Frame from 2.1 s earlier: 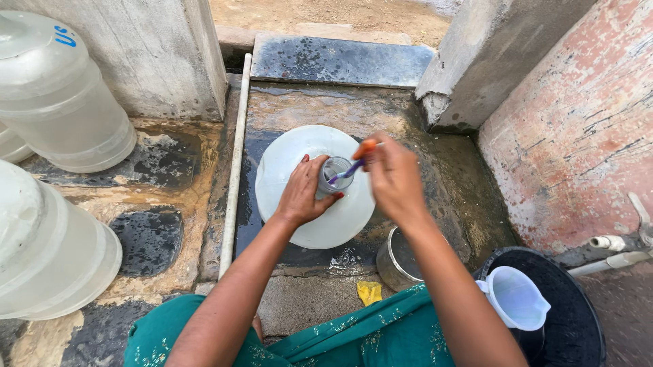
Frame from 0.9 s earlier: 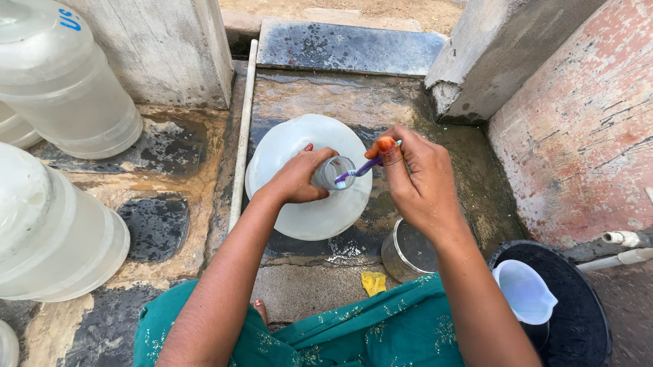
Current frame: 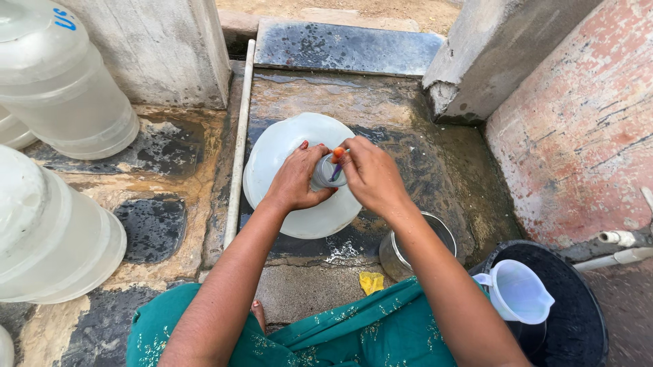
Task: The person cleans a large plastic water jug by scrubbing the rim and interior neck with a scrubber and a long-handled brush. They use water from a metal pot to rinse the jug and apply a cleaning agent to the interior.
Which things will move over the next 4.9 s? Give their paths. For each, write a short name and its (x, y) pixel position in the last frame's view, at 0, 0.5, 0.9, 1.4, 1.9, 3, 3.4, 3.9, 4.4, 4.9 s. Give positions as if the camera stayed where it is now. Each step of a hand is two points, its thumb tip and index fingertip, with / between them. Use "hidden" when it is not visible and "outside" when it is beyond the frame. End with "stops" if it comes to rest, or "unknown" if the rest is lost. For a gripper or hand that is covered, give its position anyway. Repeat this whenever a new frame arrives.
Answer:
purple toothbrush: (338, 168) (331, 169) (341, 160) (352, 157) (360, 166) (336, 162) (326, 165) (318, 166) (321, 165) (339, 164)
large translucent plastic water jug: (305, 176) (305, 174) (306, 172) (309, 176) (319, 175) (304, 171) (303, 169) (302, 169) (293, 180) (303, 182)
left hand: (334, 191)/(328, 151) (336, 191)/(316, 145) (332, 184)/(315, 147) (326, 199)/(321, 158) (333, 198)/(329, 159) (327, 190)/(311, 148) (327, 186)/(313, 145) (324, 190)/(312, 144) (302, 202)/(311, 155) (319, 205)/(321, 157)
right hand: (343, 154)/(345, 152) (336, 154)/(337, 153) (351, 140)/(349, 151) (365, 129)/(361, 142) (363, 142)/(366, 156) (345, 142)/(345, 153) (329, 145)/(330, 151) (320, 152)/(322, 153) (327, 145)/(326, 152) (346, 146)/(343, 156)

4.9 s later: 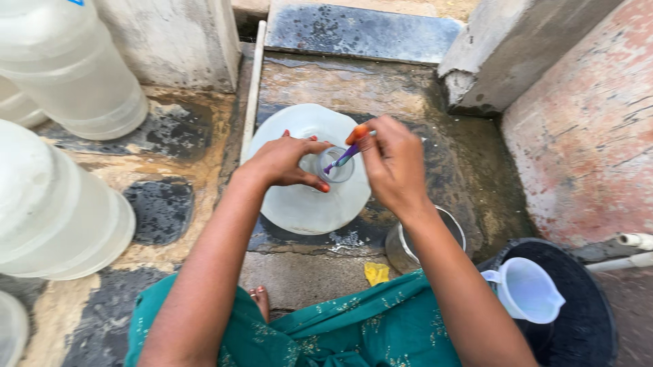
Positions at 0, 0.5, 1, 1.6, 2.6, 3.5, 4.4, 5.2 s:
purple toothbrush: (349, 153) (353, 157) (365, 146) (344, 147) (343, 146) (341, 155) (365, 150) (344, 148)
large translucent plastic water jug: (309, 169) (299, 168) (326, 158) (307, 168) (312, 172) (312, 171) (314, 166) (310, 163)
left hand: (325, 194)/(329, 144) (316, 192)/(321, 144) (360, 185)/(346, 131) (321, 186)/(332, 139) (328, 186)/(335, 141) (329, 186)/(338, 146) (328, 183)/(336, 144) (328, 182)/(335, 138)
right hand: (358, 134)/(353, 144) (367, 131)/(364, 148) (368, 125)/(371, 136) (360, 122)/(353, 134) (355, 129)/(349, 133) (350, 138)/(345, 141) (385, 134)/(376, 144) (356, 131)/(351, 139)

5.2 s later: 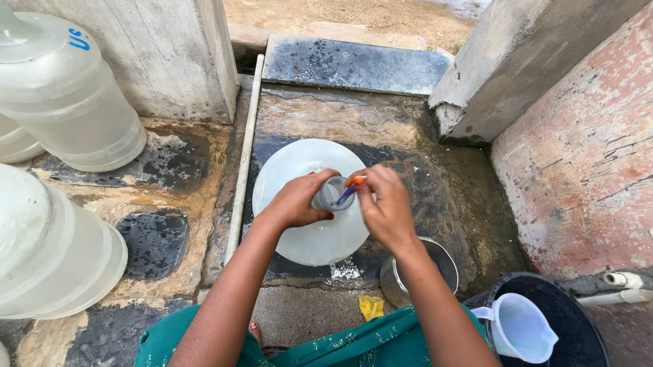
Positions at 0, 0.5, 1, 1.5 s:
purple toothbrush: (348, 193) (356, 192) (360, 197) (365, 206)
left hand: (330, 220)/(338, 177) (336, 222)/(345, 183) (336, 223)/(345, 186) (342, 226)/(353, 192)
right hand: (359, 177)/(354, 183) (372, 175)/(363, 183) (378, 179)/(367, 187) (380, 193)/(373, 198)

